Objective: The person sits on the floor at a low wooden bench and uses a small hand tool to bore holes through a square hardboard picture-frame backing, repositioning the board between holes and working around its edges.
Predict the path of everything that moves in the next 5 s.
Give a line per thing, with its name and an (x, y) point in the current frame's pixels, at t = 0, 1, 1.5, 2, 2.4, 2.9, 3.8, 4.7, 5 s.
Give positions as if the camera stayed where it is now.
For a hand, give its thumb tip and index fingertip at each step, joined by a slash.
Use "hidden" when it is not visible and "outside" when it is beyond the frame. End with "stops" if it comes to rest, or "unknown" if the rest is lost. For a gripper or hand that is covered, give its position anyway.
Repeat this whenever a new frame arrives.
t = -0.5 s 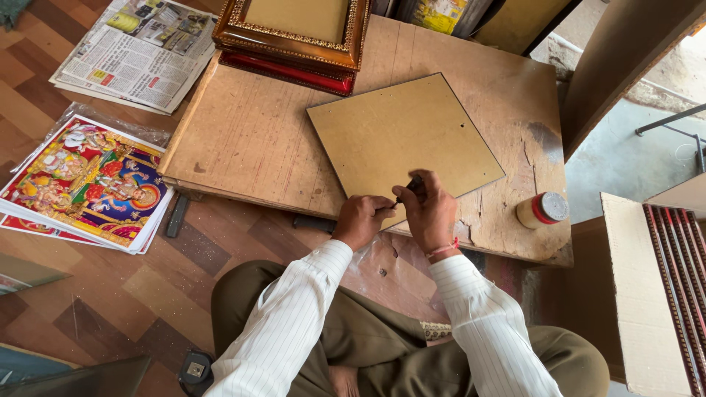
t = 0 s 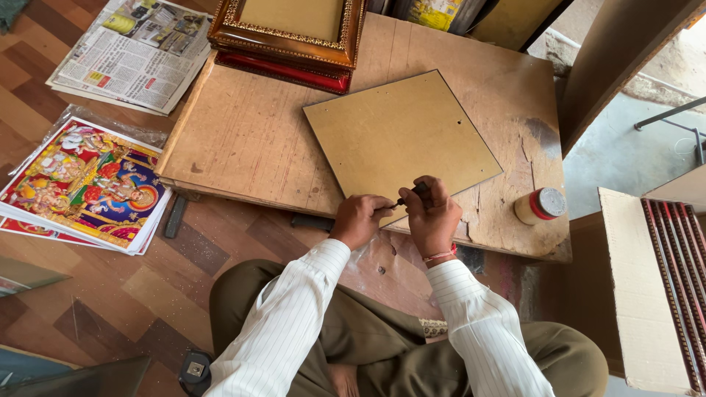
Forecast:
small dark-handled awl: (411, 195) (405, 197) (406, 203) (405, 203) (407, 202) (401, 210) (405, 215) stops
left hand: (393, 210)/(392, 204) (393, 209)/(392, 203) (377, 205)/(378, 197) (391, 212)/(392, 204) (390, 212)/(389, 205) (386, 212)/(388, 205) (381, 216)/(374, 227) stops
right hand: (405, 191)/(417, 184) (409, 192)/(408, 173) (409, 196)/(416, 193) (403, 194)/(413, 194) (411, 196)/(414, 189) (401, 217)/(403, 209) (415, 226)/(404, 211) (410, 219)/(408, 217) (414, 220)/(410, 216)

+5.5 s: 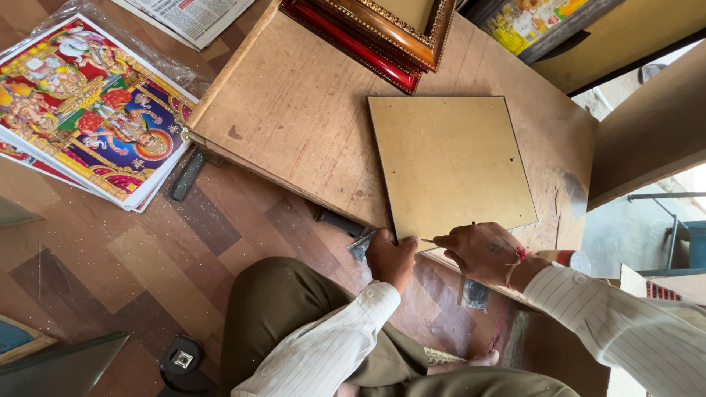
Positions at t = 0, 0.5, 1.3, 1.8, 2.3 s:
right hand: (446, 255)/(434, 243) (443, 244)/(439, 245) (442, 252)/(445, 247) (441, 245)/(439, 249) (444, 252)/(450, 243)

